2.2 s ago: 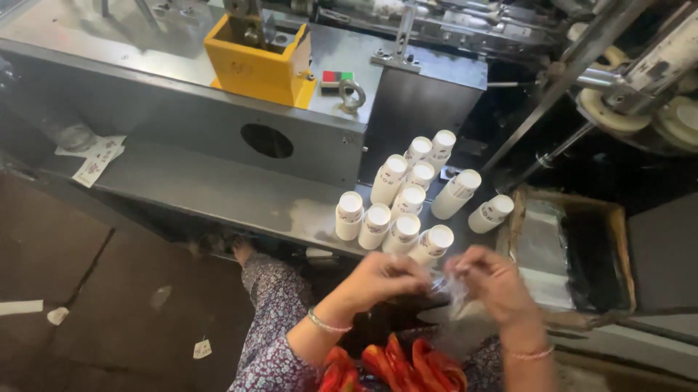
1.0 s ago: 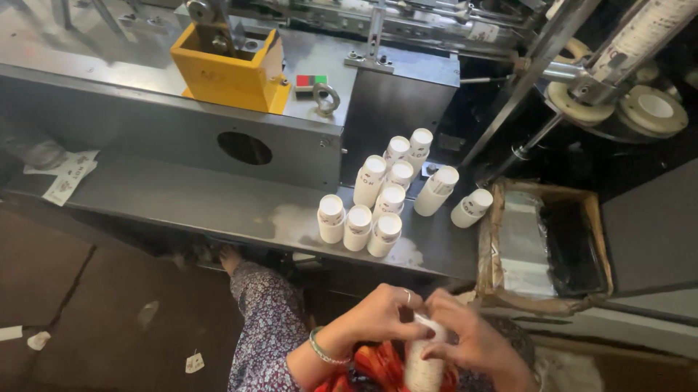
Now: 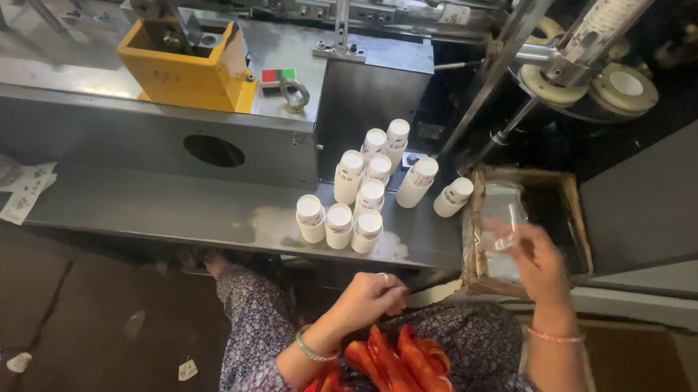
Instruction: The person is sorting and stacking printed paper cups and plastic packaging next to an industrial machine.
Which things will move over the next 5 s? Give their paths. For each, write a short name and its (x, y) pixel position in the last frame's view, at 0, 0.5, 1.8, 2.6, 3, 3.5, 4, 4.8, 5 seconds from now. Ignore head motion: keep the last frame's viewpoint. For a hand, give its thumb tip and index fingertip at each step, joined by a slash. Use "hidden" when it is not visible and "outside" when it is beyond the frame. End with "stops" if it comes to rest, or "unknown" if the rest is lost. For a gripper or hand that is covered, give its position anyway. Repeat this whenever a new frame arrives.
stack of printed paper cups: (417, 182) (417, 182) (417, 182) (417, 182) (400, 309) (399, 339) (540, 353) hidden hidden
clear plastic sleeve: (506, 232) (418, 306) (409, 304) (452, 195) (403, 300) (412, 313) (540, 359) hidden hidden
clear plastic sleeve: hidden hidden hidden hidden hidden hidden hidden (481, 275) (448, 304)
left hand: (402, 288)/(403, 294) (411, 282)/(414, 283) (382, 287)/(390, 278) (371, 242)/(377, 241) (380, 263)/(381, 259) (411, 330)/(415, 299) (394, 279)/(397, 281) (413, 265)/(416, 275) (431, 284)/(434, 278)
right hand: (503, 245)/(502, 234) (434, 314)/(428, 305) (426, 289)/(420, 295) (413, 211)/(413, 214) (404, 253)/(402, 249) (435, 267)/(438, 263) (535, 309)/(538, 309) (486, 280)/(483, 266) (461, 305)/(456, 300)

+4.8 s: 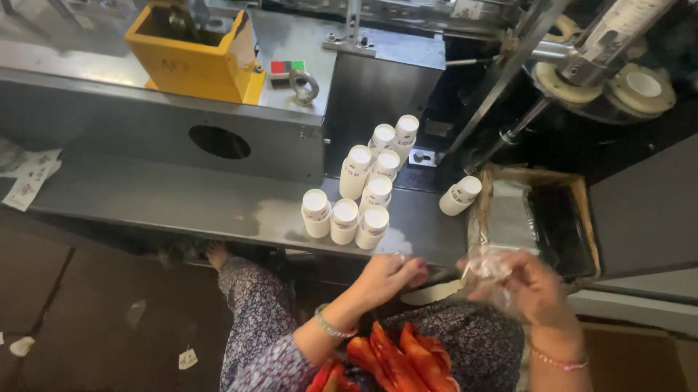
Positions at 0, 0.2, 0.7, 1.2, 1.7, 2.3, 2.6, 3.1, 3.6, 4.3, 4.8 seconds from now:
stack of printed paper cups: (405, 136) (405, 136) (405, 136) (407, 224) (404, 232) (404, 232) (404, 232) (408, 301) (407, 336) hidden hidden
clear plastic sleeve: (489, 278) (452, 305) (403, 313) (370, 327) (417, 314) (451, 338) (432, 259) (414, 304) (416, 315) hidden hidden
left hand: (419, 263)/(421, 274) (437, 284)/(440, 278) (406, 297)/(391, 300) (396, 300)/(391, 297) (400, 293)/(419, 272) (424, 348)/(420, 342) (385, 260)/(391, 259) (386, 276)/(387, 273) (419, 329)/(424, 288) (409, 293)/(409, 293) (402, 294)/(404, 296)
right hand: (493, 283)/(492, 269) (465, 306)/(460, 301) (422, 145)/(428, 136) (424, 228)/(431, 211) (410, 299)/(407, 279) (407, 268)/(410, 274) (440, 235)/(439, 238) (407, 256)/(406, 252) (448, 257)/(448, 255) (534, 287)/(535, 283) (518, 234)/(518, 230)

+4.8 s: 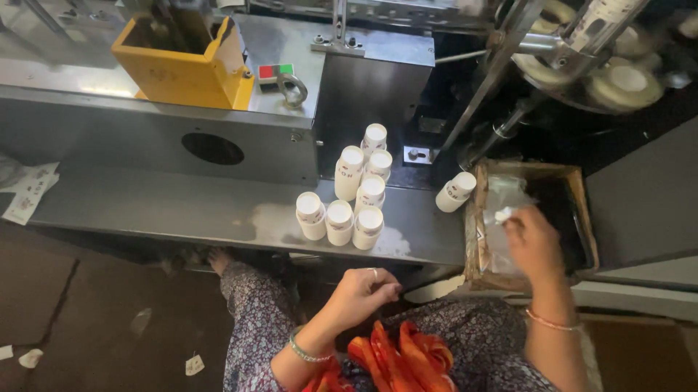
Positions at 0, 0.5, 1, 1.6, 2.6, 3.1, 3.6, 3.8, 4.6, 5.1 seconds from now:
stack of printed paper cups: (378, 166) (378, 166) (378, 166) (378, 166) (378, 166) (378, 166) (378, 166) (378, 166) (414, 326) (431, 304)
clear plastic sleeve: (504, 223) (435, 302) (426, 277) (399, 305) (397, 318) (412, 319) (419, 257) (428, 233) (412, 308) (426, 303)
bunch of clear plastic sleeves: hidden hidden (355, 307) (353, 335) hidden hidden (377, 333) (392, 326) (367, 324) hidden
left hand: (394, 286)/(397, 288) (429, 295)/(435, 290) (353, 252)/(362, 257) (388, 279)/(388, 282) (398, 290)/(406, 264) (408, 307)/(397, 304) (387, 258)/(394, 261) (391, 235)/(392, 236) (400, 268)/(407, 273) (423, 282)/(429, 280)
right hand: (509, 223)/(508, 218) (452, 302)/(456, 298) (453, 294)/(458, 295) (412, 209)/(410, 197) (404, 299)/(400, 285) (410, 286)/(412, 284) (425, 235)/(425, 237) (417, 209)/(416, 207) (418, 286)/(410, 279) (439, 289)/(439, 283)

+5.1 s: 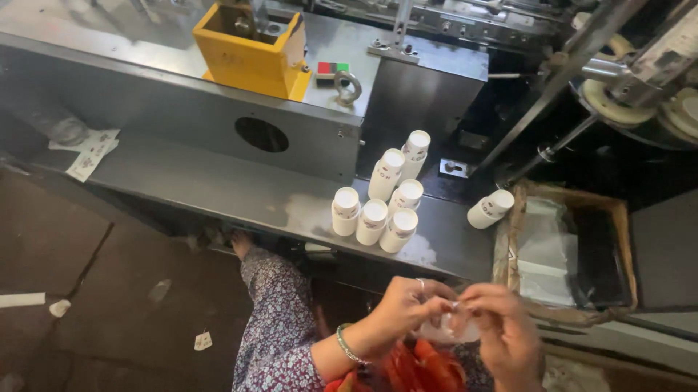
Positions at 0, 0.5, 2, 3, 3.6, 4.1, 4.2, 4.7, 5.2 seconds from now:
stack of printed paper cups: (458, 327) (461, 355) hidden hidden hidden hidden hidden hidden hidden
stack of printed paper cups: (413, 154) (413, 154) (411, 165) (425, 254) stops
clear plastic sleeve: (449, 324) (465, 332) hidden hidden hidden hidden hidden hidden hidden
clear plastic sleeve: hidden hidden hidden (407, 325) (404, 320) (416, 329) (432, 335) (430, 329) (435, 327)
bunch of clear plastic sleeves: hidden hidden hidden hidden hidden (371, 362) (370, 363) (375, 355) (385, 351)
left hand: (447, 303)/(453, 301) (461, 364)/(459, 348) (401, 248)/(397, 242) (408, 268)/(405, 263) (387, 280)/(399, 265) (413, 301)/(409, 304) (406, 298)/(408, 303) (412, 304)/(418, 307) (434, 332)/(446, 319)
right hand: (466, 312)/(466, 306) (497, 285)/(504, 281) (403, 188)/(423, 164) (405, 318)/(402, 301) (429, 314)/(432, 308) (442, 339)/(453, 344) (449, 358)/(436, 347) (450, 299)/(439, 311) (429, 292)/(428, 294)

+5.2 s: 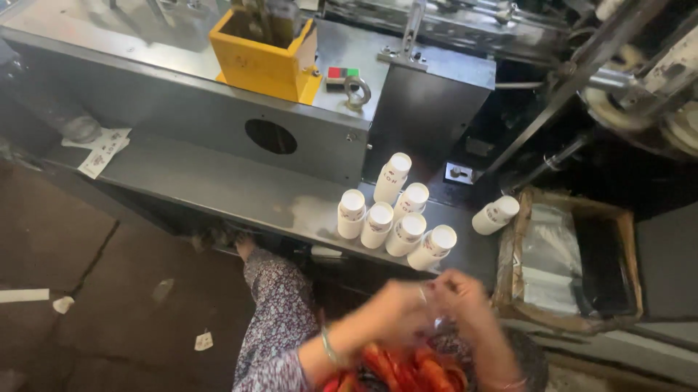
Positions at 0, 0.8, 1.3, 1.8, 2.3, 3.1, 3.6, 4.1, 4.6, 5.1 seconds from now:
stack of printed paper cups: (432, 248) (430, 317) (429, 355) hidden hidden hidden hidden hidden hidden hidden
stack of printed paper cups: (411, 200) (411, 200) (411, 200) (411, 200) (402, 199) (424, 245) stops
clear plastic sleeve: (438, 318) (430, 312) (440, 334) hidden hidden hidden hidden hidden hidden hidden
clear plastic sleeve: hidden hidden hidden hidden hidden (407, 304) (434, 286) (425, 315) (435, 318) (456, 310)
left hand: (437, 321)/(449, 308) (415, 273)/(416, 269) (438, 350)/(441, 327) (391, 262)/(396, 259) (404, 240)/(403, 231) (407, 265)/(415, 254) (360, 265)/(380, 253) (410, 287)/(414, 282) (412, 296)/(420, 300) (436, 319)/(437, 317)
right hand: (433, 286)/(432, 287) (440, 269)/(439, 266) (470, 286)/(475, 284) (577, 366)/(583, 360) (413, 205)/(413, 187) (426, 305)/(419, 289) (442, 317)/(440, 277) (446, 325)/(432, 307) (454, 298)/(446, 311) (432, 286)/(434, 287)

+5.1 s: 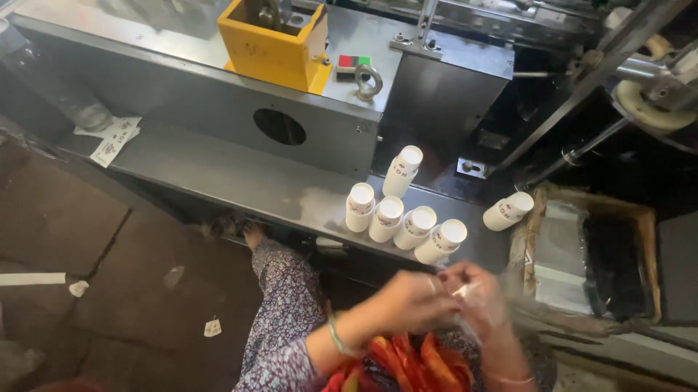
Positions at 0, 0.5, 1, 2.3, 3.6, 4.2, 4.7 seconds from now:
stack of printed paper cups: (441, 242) (442, 256) (446, 343) hidden hidden hidden hidden
stack of printed paper cups: (402, 171) (402, 171) (402, 171) (402, 171) (447, 207) (444, 240) (444, 240)
clear plastic sleeve: (469, 305) (454, 248) (441, 325) hidden hidden hidden hidden
bunch of clear plastic sleeves: (400, 337) (407, 338) (411, 308) (415, 308) (410, 313) (444, 331) (451, 343)
left hand: (448, 313)/(449, 311) (409, 265)/(413, 267) (438, 265)/(444, 262) (400, 278)/(417, 269) (407, 293)/(410, 289) (434, 296)/(453, 276) (447, 306)/(433, 303)
right hand: (444, 278)/(446, 280) (454, 257)/(453, 245) (452, 297)/(446, 290) (441, 306)/(440, 297) (445, 211)/(455, 193) (443, 305)/(438, 290) (451, 290)/(452, 290)

